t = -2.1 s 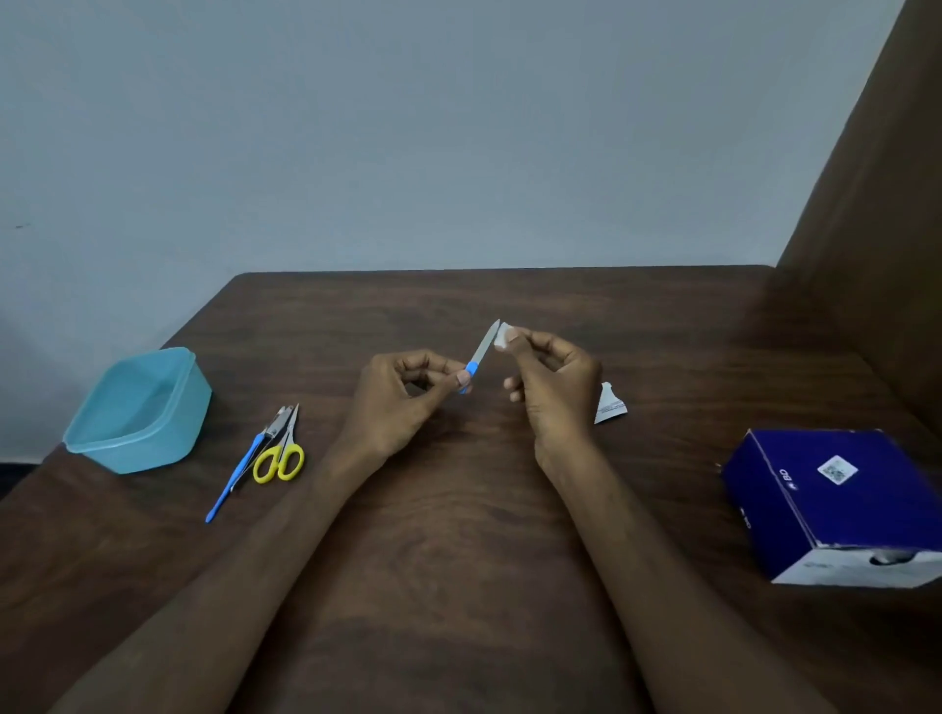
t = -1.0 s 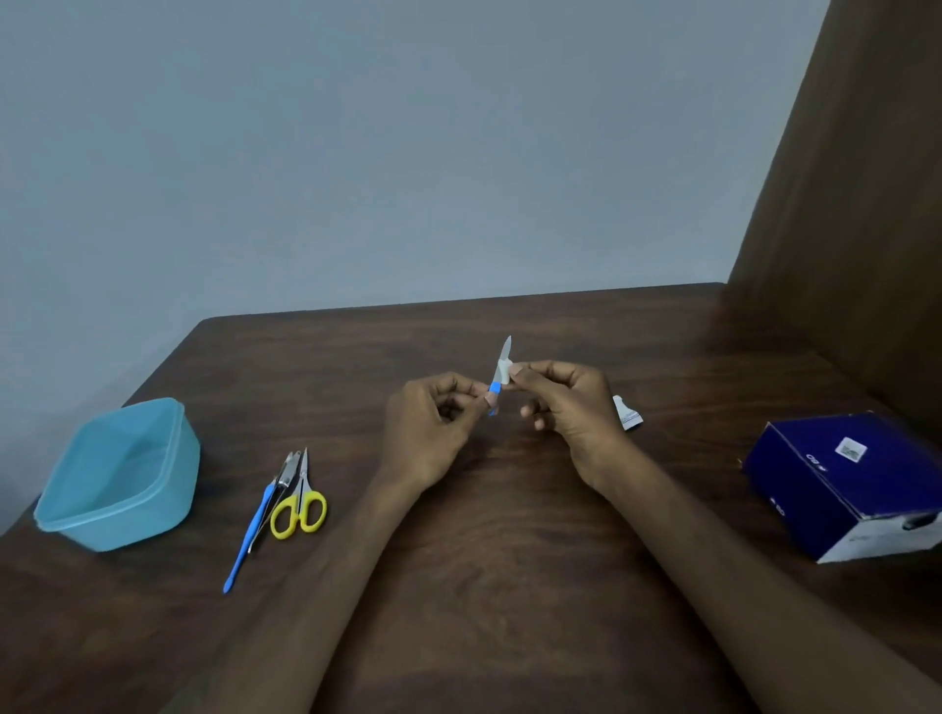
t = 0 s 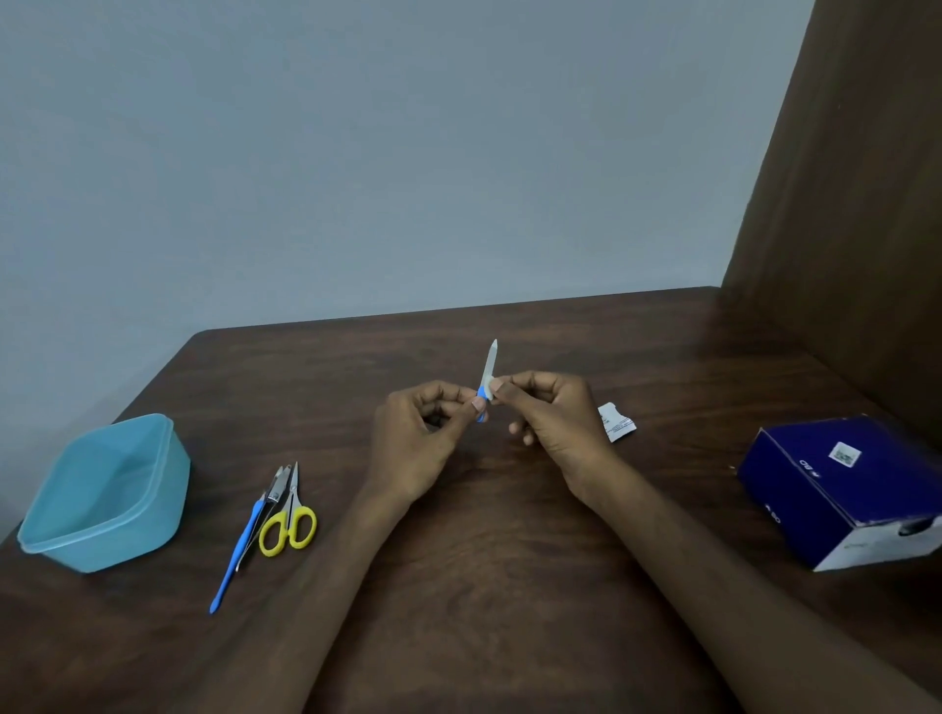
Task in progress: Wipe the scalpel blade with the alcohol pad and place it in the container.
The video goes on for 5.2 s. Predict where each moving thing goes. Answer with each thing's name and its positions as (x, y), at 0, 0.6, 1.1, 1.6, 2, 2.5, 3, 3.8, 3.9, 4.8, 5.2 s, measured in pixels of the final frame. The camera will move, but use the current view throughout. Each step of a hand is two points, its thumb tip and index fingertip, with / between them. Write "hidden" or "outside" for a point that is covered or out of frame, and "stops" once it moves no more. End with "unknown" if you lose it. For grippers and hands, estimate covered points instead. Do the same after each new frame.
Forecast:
metal file blade with short blue grip: (487, 375) (486, 375) (492, 375) (499, 381) (501, 381) (503, 384) (500, 387) (500, 385) (501, 389) (488, 400) (490, 402)
small white alcohol pad: (492, 387) (489, 389) (491, 384) (496, 381) (500, 379) (503, 378) (530, 350) (494, 386) (519, 365) (489, 391) (494, 387)
right hand: (496, 383)/(492, 390) (494, 385)/(491, 391) (496, 383)/(492, 389) (493, 383)/(502, 392) (497, 376)/(499, 385) (500, 377)/(504, 384) (534, 348)/(535, 344) (500, 386)/(499, 382) (525, 361)/(526, 358) (498, 393)/(495, 391) (505, 386)/(502, 384)

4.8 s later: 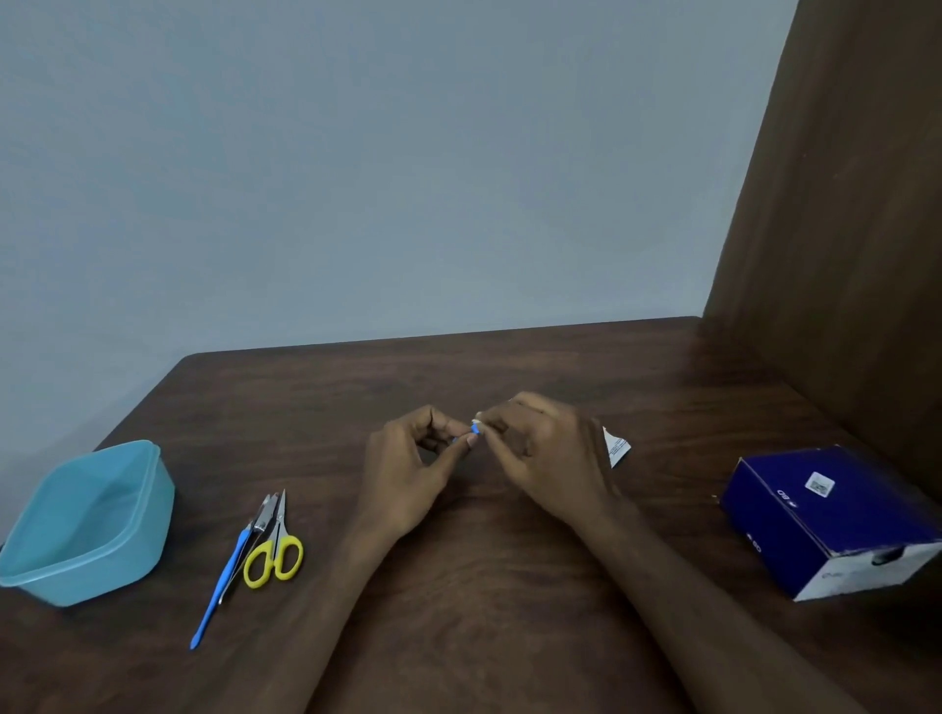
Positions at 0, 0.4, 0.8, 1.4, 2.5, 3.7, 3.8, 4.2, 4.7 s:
metal file blade with short blue grip: (477, 428) (479, 431) (472, 400) (474, 396) (452, 411) (454, 412) (431, 414) (446, 433) (387, 492)
small white alcohol pad: (478, 420) (483, 416) (520, 388) (478, 409) (467, 431) (472, 421) (473, 424) (479, 430) (454, 438)
left hand: (472, 439)/(466, 439) (471, 442)/(461, 428) (458, 418)/(453, 408) (457, 419)/(453, 410) (444, 403)/(445, 400) (457, 428)/(449, 403) (443, 424)/(427, 390) (454, 435)/(447, 421) (385, 505)/(380, 501)
right hand: (487, 421)/(484, 419) (494, 414)/(491, 412) (527, 382)/(524, 389) (483, 406)/(476, 409) (468, 431)/(473, 437) (472, 420)/(474, 429) (474, 424)/(476, 432) (476, 430)/(480, 432) (454, 442)/(455, 437)

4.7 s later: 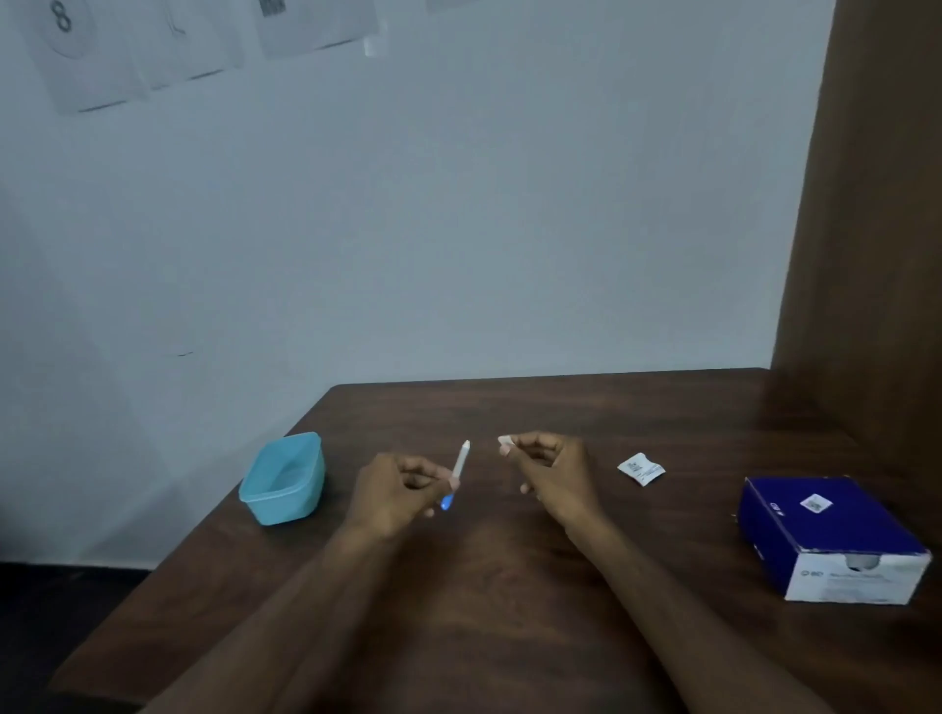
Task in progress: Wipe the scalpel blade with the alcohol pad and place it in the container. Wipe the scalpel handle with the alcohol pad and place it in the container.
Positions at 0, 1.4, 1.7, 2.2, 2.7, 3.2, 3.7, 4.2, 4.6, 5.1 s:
long blue scalpel handle with metal tip: (351, 523) (351, 523) (351, 523) (351, 523) (352, 515) (383, 483) (509, 430) (532, 409) (537, 412) (539, 417)
small white alcohol pad: (505, 442) (478, 503) (480, 501) (481, 494) (483, 500) (482, 482) (540, 441) (540, 433) (535, 433) (545, 428)
light blue plastic container: (284, 478) (287, 478) (307, 473) (300, 469) stops
left hand: (454, 485)/(451, 481) (317, 466)/(258, 452) (331, 471)/(293, 447) (342, 510)/(340, 485) (321, 542)/(317, 546) (352, 514)/(352, 521) (488, 456)/(493, 451) (508, 426)/(516, 427) (513, 427)/(521, 428) (516, 430)/(523, 433)
right hand: (504, 445)/(506, 442) (486, 509)/(485, 514) (484, 508)/(480, 514) (485, 503)/(476, 503) (488, 504)/(484, 506) (483, 480)/(479, 487) (539, 445)/(540, 443) (539, 436)/(546, 428) (540, 436)/(544, 436) (549, 425)/(556, 426)

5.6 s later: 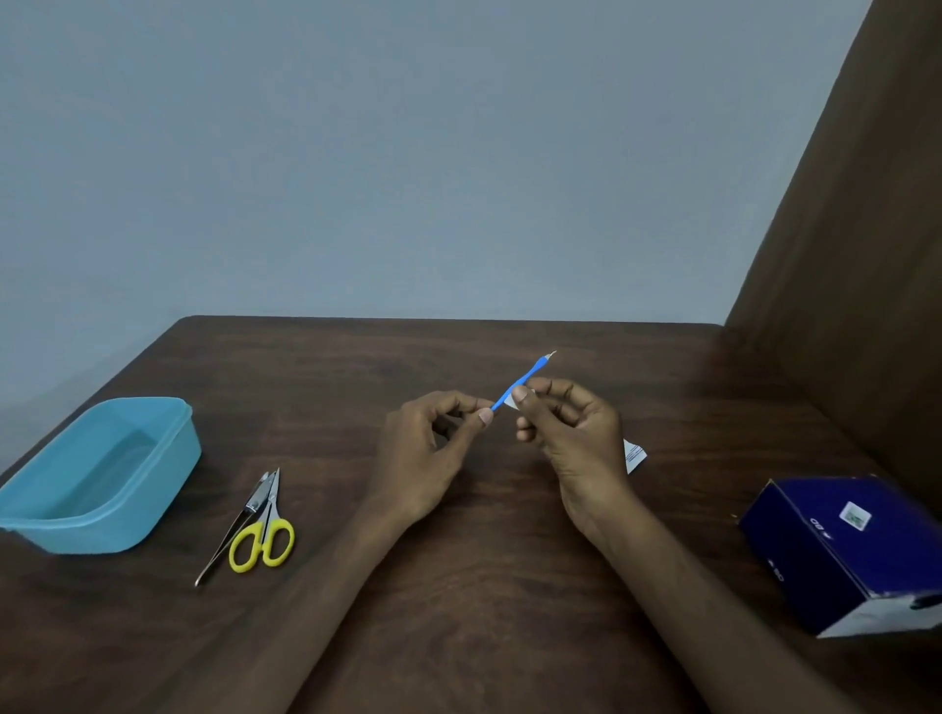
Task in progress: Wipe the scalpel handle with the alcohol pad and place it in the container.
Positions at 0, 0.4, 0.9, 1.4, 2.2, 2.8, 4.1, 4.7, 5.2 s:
small white alcohol pad: (514, 397) (506, 397) (524, 393) (558, 370) (517, 397) (509, 407) (551, 374) (516, 400) (534, 385)
left hand: (483, 411)/(489, 411) (487, 415)/(493, 413) (487, 417)/(495, 412) (490, 419)/(499, 416) (491, 417)/(499, 411) (492, 420)/(488, 377) (494, 426)/(500, 414) (498, 429)/(500, 414) (504, 428)/(494, 410)
right hand: (516, 393)/(526, 386) (509, 402)/(520, 405) (523, 392)/(536, 388) (552, 371)/(530, 385) (518, 398)/(521, 387) (507, 406)/(520, 382) (550, 370)/(531, 381) (514, 399)/(531, 371) (528, 385)/(515, 377)

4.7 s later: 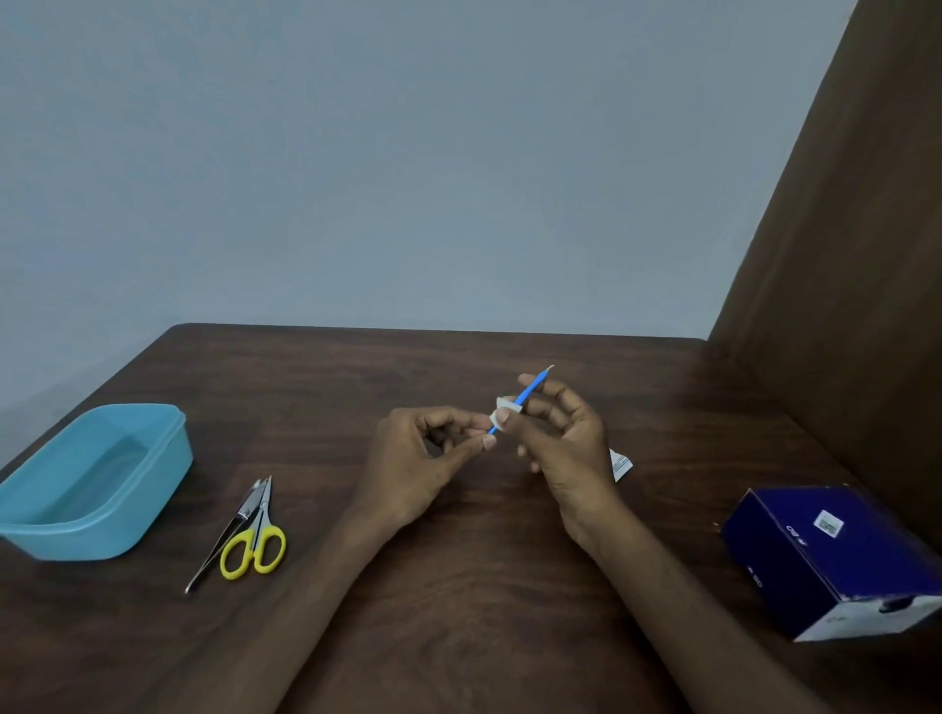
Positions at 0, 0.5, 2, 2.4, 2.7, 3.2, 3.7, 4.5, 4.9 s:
long blue scalpel handle with metal tip: (517, 403) (516, 409) (502, 397) (506, 404) (498, 406) (500, 377) (506, 393) stops
small white alcohol pad: (505, 411) (523, 396) (569, 378) (536, 386) (538, 394) (546, 385) (514, 397) (511, 398) (499, 412)
left hand: (488, 439)/(490, 424) (494, 438)/(484, 420) (472, 417)/(478, 415) (473, 420)/(478, 419) (466, 418)/(469, 412) (467, 399)/(469, 399) (480, 421)/(479, 421) (486, 429)/(484, 430) (479, 417)/(469, 394)
right hand: (503, 409)/(520, 383) (517, 396)/(505, 388) (565, 376)/(549, 382) (538, 403)/(530, 391) (529, 397)/(526, 392) (545, 388)/(543, 384) (538, 390)/(508, 400) (503, 406)/(507, 406) (493, 414)/(493, 413)

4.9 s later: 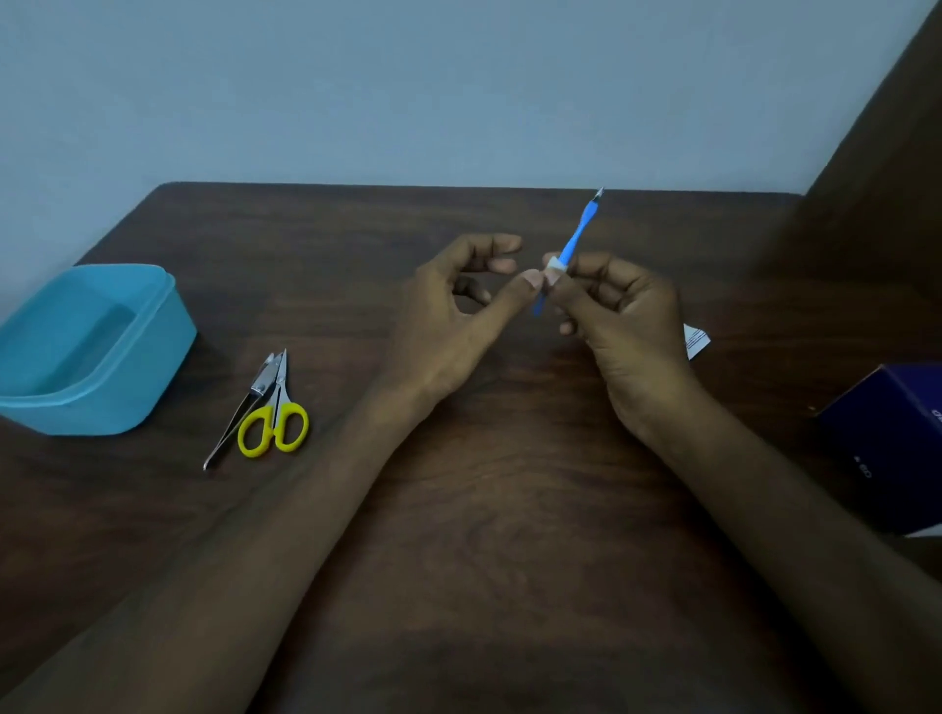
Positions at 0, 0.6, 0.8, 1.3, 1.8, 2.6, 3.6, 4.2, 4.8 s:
long blue scalpel handle with metal tip: (568, 252) (501, 261) (506, 256) (498, 259) (503, 262) (586, 265) (436, 245) hidden hidden
small white alcohol pad: (555, 271) (531, 299) (529, 291) (529, 292) (530, 297) (597, 243) (515, 302) (466, 351) (471, 349)
left hand: (530, 276)/(516, 250) (505, 246)/(501, 266) (503, 253)/(500, 242) (496, 247)/(485, 256) (502, 254)/(491, 259) (549, 312)/(545, 308) (426, 295)/(420, 297) (3, 367)/outside (79, 361)/outside
right hand: (548, 274)/(547, 273) (524, 305)/(525, 295) (523, 297)/(523, 285) (522, 297)/(522, 285) (525, 304)/(525, 291) (594, 247)/(588, 244) (518, 291)/(513, 300) (461, 347)/(461, 345) (463, 343)/(466, 344)

